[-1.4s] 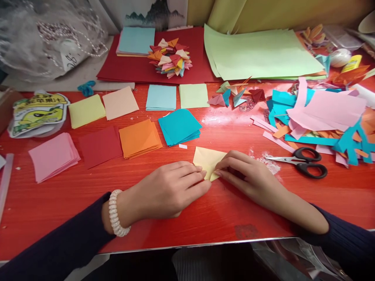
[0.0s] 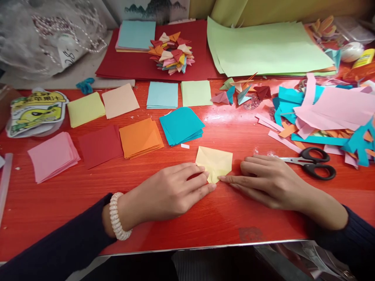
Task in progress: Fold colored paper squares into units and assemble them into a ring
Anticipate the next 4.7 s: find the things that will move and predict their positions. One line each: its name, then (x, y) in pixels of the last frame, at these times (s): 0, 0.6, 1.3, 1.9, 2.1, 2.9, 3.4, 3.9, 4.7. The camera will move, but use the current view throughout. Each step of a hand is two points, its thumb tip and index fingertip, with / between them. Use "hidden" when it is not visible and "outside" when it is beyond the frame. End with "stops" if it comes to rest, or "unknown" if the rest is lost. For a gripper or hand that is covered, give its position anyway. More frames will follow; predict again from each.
yellow origami paper: (214, 164) (221, 172) (216, 169) (219, 168) (218, 168) (218, 167) (215, 170) (212, 165) (215, 167)
left hand: (202, 191)/(215, 186) (196, 183)/(209, 182) (203, 190)/(215, 184) (205, 192)/(219, 187) (208, 192)/(220, 186) (196, 175)/(211, 171) (198, 177)/(210, 172) (195, 180)/(206, 178) (197, 185)/(205, 181)
right hand: (238, 185)/(222, 179) (240, 178)/(227, 173) (224, 177)/(224, 178) (236, 193)/(222, 180) (244, 178)/(229, 169) (235, 184)/(227, 179) (228, 182)/(222, 179) (222, 175)/(217, 177) (235, 176)/(223, 178)

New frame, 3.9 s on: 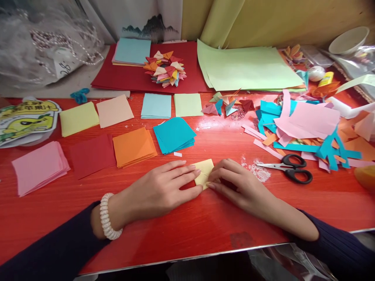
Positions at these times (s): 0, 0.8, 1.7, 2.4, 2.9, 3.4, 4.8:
yellow origami paper: (204, 173) (206, 175) (204, 172) (205, 172) (205, 172) (206, 170) (207, 165)
left hand: (188, 188)/(199, 186) (189, 193)/(198, 188) (189, 194)/(205, 188) (190, 192)/(204, 187) (192, 192)/(204, 187) (201, 189)/(201, 178) (202, 163)/(197, 164)
right hand: (213, 183)/(209, 184) (225, 183)/(214, 185) (213, 175)/(214, 179) (229, 192)/(215, 181) (222, 190)/(215, 176) (217, 184)/(211, 177) (220, 183)/(213, 172)

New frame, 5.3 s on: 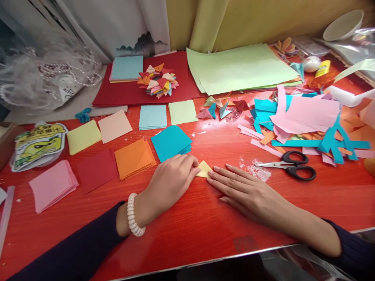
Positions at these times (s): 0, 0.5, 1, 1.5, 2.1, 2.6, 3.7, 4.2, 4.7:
left hand: (198, 168)/(195, 169) (198, 170)/(204, 163) (199, 176)/(208, 170) (195, 201)/(204, 178) (187, 197)/(195, 184) (198, 191)/(193, 189) (198, 177)/(202, 177) (196, 182)/(200, 181) (196, 185)/(203, 180)
right hand: (224, 198)/(209, 181) (229, 194)/(216, 177) (216, 199)/(212, 180) (221, 196)/(219, 175) (228, 196)/(215, 178) (216, 184)/(213, 177) (215, 176)/(207, 173) (217, 180)/(205, 174) (218, 180)/(206, 177)

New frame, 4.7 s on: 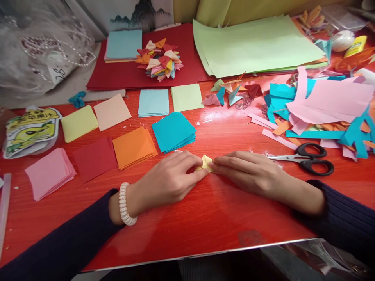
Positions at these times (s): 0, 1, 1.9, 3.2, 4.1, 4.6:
yellow origami paper: (206, 163) (207, 164) (207, 181) (214, 158) (210, 158) (212, 164)
left hand: (200, 177)/(207, 172) (205, 174)/(207, 162) (210, 174)/(203, 174) (221, 165)/(223, 151) (221, 157)/(217, 161) (218, 156)/(212, 166)
right hand: (224, 173)/(212, 169) (219, 170)/(216, 166) (216, 171)/(211, 151) (224, 166)/(209, 166) (218, 168)/(220, 174) (216, 170)/(217, 178)

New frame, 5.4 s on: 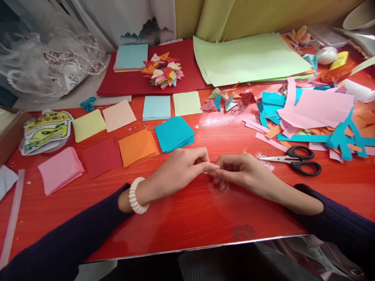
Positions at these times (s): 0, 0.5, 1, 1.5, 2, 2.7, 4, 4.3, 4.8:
yellow origami paper: (209, 169) (212, 157) (212, 153) (199, 148) (200, 150) stops
light blue folded paper unit: (230, 103) (230, 103) (230, 103) (230, 103) (225, 107) (217, 142) (224, 146) (222, 149) (220, 141)
left hand: (212, 163)/(205, 171) (213, 153)/(199, 164) (208, 141)/(203, 148) (203, 140)/(206, 145) (202, 144)/(206, 145) (209, 152)/(210, 138) (209, 153)/(210, 152) (209, 151)/(209, 151) (206, 146)/(205, 149)
right hand: (212, 172)/(217, 181) (218, 164)/(220, 170) (214, 162)/(220, 170) (226, 149)/(223, 153) (232, 109)/(224, 107) (220, 146)/(215, 135) (220, 149)/(215, 144) (222, 145)/(220, 150) (225, 139)/(218, 135)

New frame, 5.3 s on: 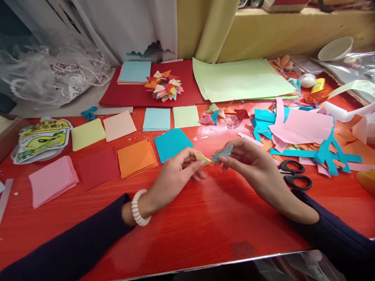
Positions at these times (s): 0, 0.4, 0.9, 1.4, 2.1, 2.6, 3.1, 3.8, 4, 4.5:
yellow origami paper: (202, 158) (203, 164) (203, 164) (203, 164) (204, 166) (204, 166) (206, 169) (205, 170) (205, 172) (202, 171)
light blue folded paper unit: (223, 154) (224, 157) (224, 161) (223, 161) (223, 163) (224, 163) (223, 164) (221, 163) (220, 165) (213, 166)
left hand: (207, 162)/(206, 163) (210, 166)/(208, 166) (210, 167)/(208, 166) (209, 168)/(208, 168) (210, 169)/(209, 169) (209, 168)/(209, 169) (211, 172)/(211, 171) (212, 167)/(210, 176) (212, 167)/(210, 177) (209, 165)/(204, 178)
right hand: (223, 160)/(227, 154) (223, 165)/(225, 155) (225, 167)/(221, 161) (225, 167)/(221, 162) (225, 168)/(222, 163) (226, 169)/(220, 166) (224, 170)/(221, 166) (215, 170)/(223, 179) (213, 171)/(219, 180) (213, 168)/(219, 181)

